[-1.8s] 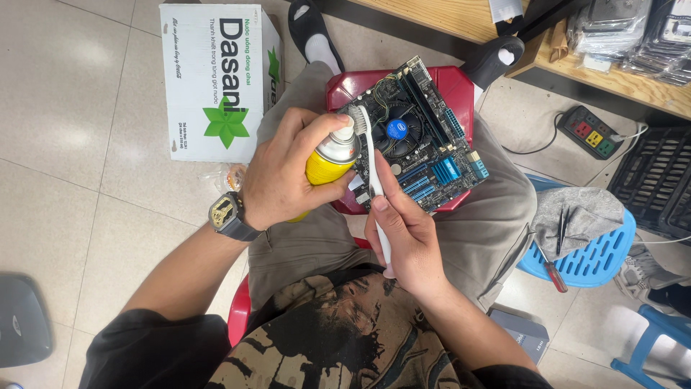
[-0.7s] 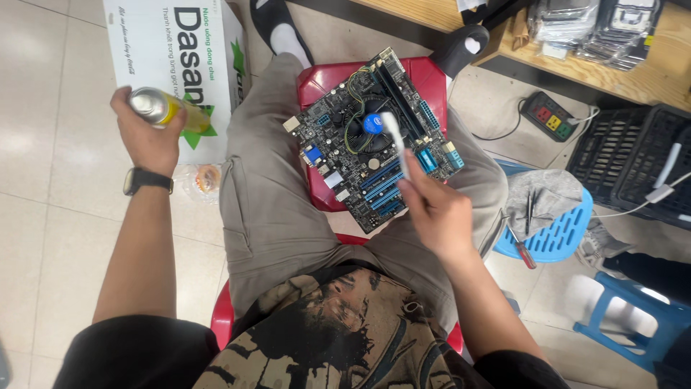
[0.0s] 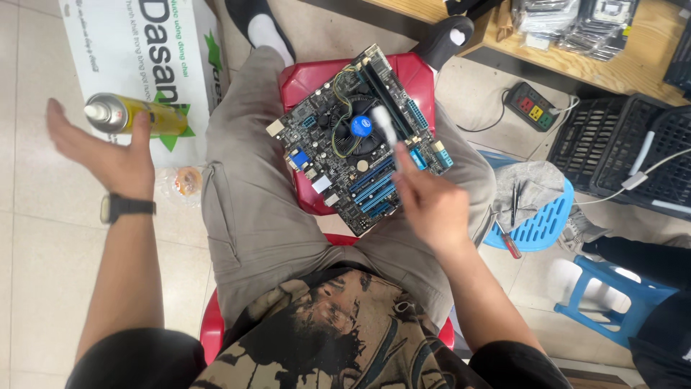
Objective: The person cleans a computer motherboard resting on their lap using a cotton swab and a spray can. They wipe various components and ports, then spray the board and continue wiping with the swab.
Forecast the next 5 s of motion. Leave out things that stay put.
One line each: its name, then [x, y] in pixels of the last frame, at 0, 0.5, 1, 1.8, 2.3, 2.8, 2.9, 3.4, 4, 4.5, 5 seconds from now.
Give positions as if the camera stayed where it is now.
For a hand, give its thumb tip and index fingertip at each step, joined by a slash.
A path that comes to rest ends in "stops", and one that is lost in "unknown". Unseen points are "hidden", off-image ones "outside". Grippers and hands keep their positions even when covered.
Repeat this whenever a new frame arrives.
white toothbrush: [397, 151] [405, 164] [408, 155] [395, 162] [368, 169] [388, 196] [393, 187] [366, 208] [356, 218] [363, 217] [378, 196]
left hand: [142, 112]/[49, 103] [374, 166]/[347, 108] [366, 156]/[356, 98] [366, 157]/[357, 99] [365, 160]/[356, 95] [309, 132]/[283, 94] [314, 138]/[289, 101] [314, 135]/[294, 106] [311, 132]/[294, 112] [311, 132]/[295, 118] [317, 203]/[297, 166]
right hand: [399, 175]/[401, 147] [407, 181]/[405, 152] [409, 176]/[409, 148] [397, 183]/[393, 160] [376, 191]/[365, 168] [394, 218]/[388, 201] [401, 209]/[394, 190] [379, 227]/[365, 206] [361, 241]/[352, 219] [368, 240]/[361, 217] [383, 220]/[376, 200]

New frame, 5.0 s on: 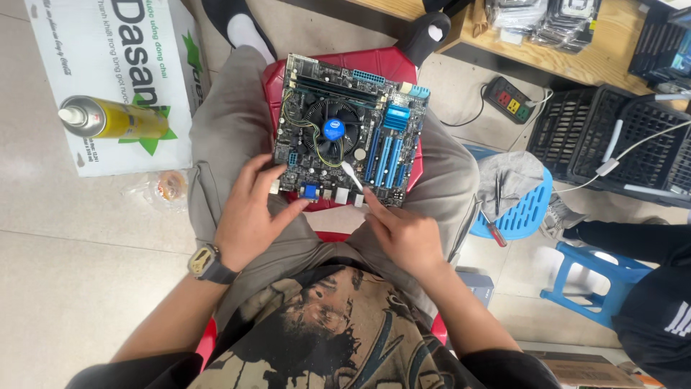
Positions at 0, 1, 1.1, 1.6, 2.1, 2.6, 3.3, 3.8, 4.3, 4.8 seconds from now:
white toothbrush: [366, 192] [380, 208] [393, 214] [389, 209] [378, 204] [379, 206] [396, 224] [399, 214] [404, 204] [406, 201]
left hand: [306, 201]/[284, 166] [308, 200]/[281, 173] [307, 201]/[283, 172] [308, 200]/[278, 161] [308, 199]/[280, 161] [309, 199]/[281, 162] [306, 204]/[285, 181] [317, 213]/[307, 210] [345, 212]/[337, 196] [346, 208]/[339, 195]
right hand: [372, 216]/[364, 196] [391, 226]/[378, 210] [403, 235]/[391, 217] [404, 225]/[390, 209] [391, 220]/[375, 204] [391, 221]/[376, 204] [407, 244]/[396, 224] [398, 238]/[396, 216] [401, 231]/[402, 206] [398, 225]/[404, 198]

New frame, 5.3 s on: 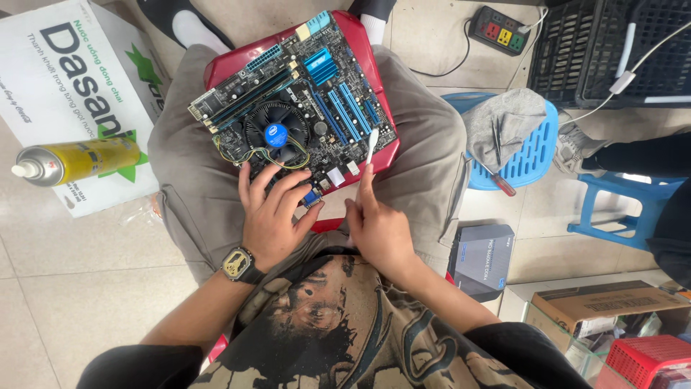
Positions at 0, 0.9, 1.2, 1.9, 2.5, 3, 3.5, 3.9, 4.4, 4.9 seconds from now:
white toothbrush: [367, 168] [373, 180] [392, 171] [427, 188] [398, 169] [415, 170] [412, 159] [418, 142] [425, 140] [428, 137]
left hand: [321, 199]/[309, 190] [317, 202]/[306, 191] [317, 201]/[308, 192] [317, 202]/[302, 193] [306, 200]/[292, 196] [305, 199]/[292, 195] [306, 199]/[292, 195] [304, 198]/[290, 196] [301, 198]/[287, 193] [279, 198]/[275, 194]
right hand: [345, 206]/[363, 166] [379, 216]/[371, 181] [397, 204]/[389, 170] [433, 194]/[428, 182] [399, 173]/[400, 162] [419, 171]/[418, 167] [415, 162]/[414, 160] [412, 142]/[421, 133] [423, 137]/[428, 133] [425, 134]/[430, 130]

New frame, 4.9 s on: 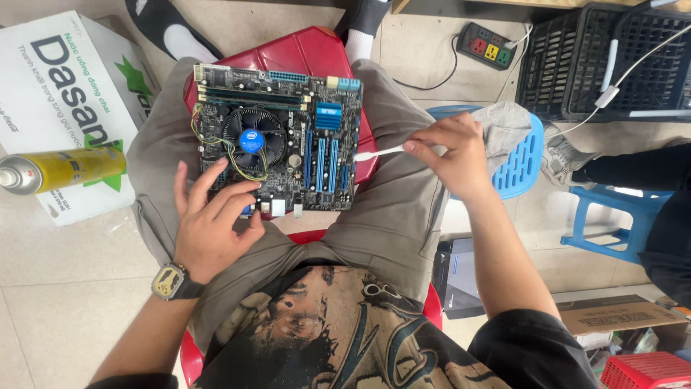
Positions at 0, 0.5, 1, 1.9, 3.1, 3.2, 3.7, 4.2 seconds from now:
white toothbrush: [407, 148] [386, 137] [344, 134] [380, 129] [424, 115] [404, 109] [374, 142] [385, 131]
computer motherboard with CPU fan: [274, 140] [272, 140] [268, 139] [279, 142] [261, 143] [256, 144] [254, 149] [255, 152]
left hand: [256, 208]/[251, 204] [273, 226]/[279, 209] [271, 218]/[282, 210] [256, 210]/[244, 196] [206, 179]/[157, 157] [197, 174]/[143, 145] [206, 145]/[138, 102] [200, 131]/[160, 81]
right hand: [404, 145]/[409, 141] [401, 153]/[391, 133] [347, 158]/[346, 134] [390, 135]/[375, 123] [425, 119]/[420, 107] [403, 109]/[401, 103] [370, 141]/[371, 134] [378, 129]/[389, 131]

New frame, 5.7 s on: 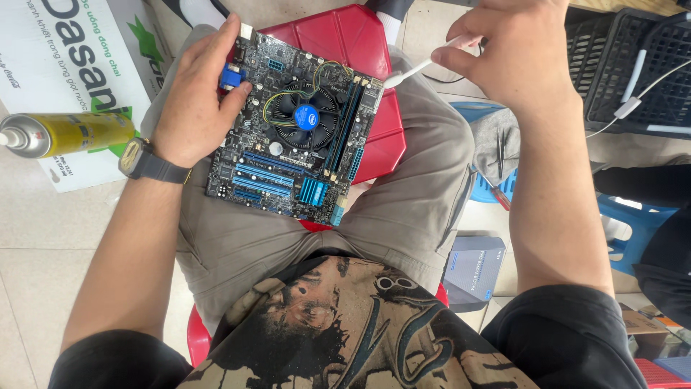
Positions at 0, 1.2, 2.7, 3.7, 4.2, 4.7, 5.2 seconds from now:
white toothbrush: [433, 59] [446, 91] [423, 103] [432, 106] [424, 109] [415, 103] [417, 105]
right hand: [435, 53]/[454, 45] [449, 91]/[455, 91] [425, 104]/[431, 105] [432, 111]/[436, 105] [426, 109]/[427, 107] [418, 104]/[419, 101] [419, 106]/[420, 104]

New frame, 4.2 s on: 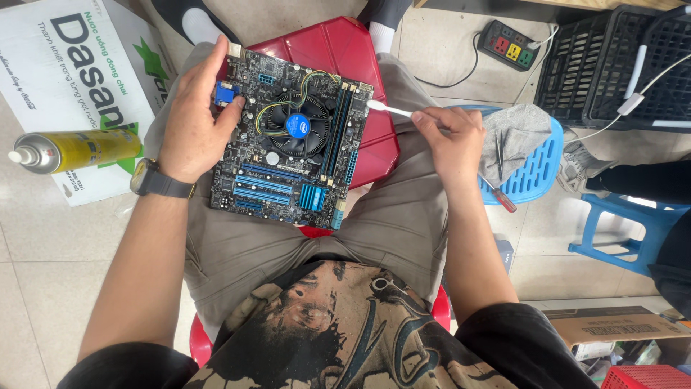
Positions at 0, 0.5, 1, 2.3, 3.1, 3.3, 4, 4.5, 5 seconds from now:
white toothbrush: [415, 116] [405, 110] [408, 112] [451, 111] [400, 126] [405, 132] [411, 137] [410, 131] [416, 136]
left hand: [238, 100]/[221, 38] [237, 101]/[220, 39] [236, 102]/[221, 39] [243, 98]/[235, 34] [265, 78]/[276, 41] [267, 73]/[277, 39] stops
right hand: [417, 116]/[417, 114] [408, 111]/[409, 108] [409, 113]/[410, 111] [452, 111]/[453, 115] [404, 125]/[407, 124] [407, 131]/[410, 132] [414, 136]/[418, 137] [413, 128]/[416, 130] [419, 129]/[423, 133]

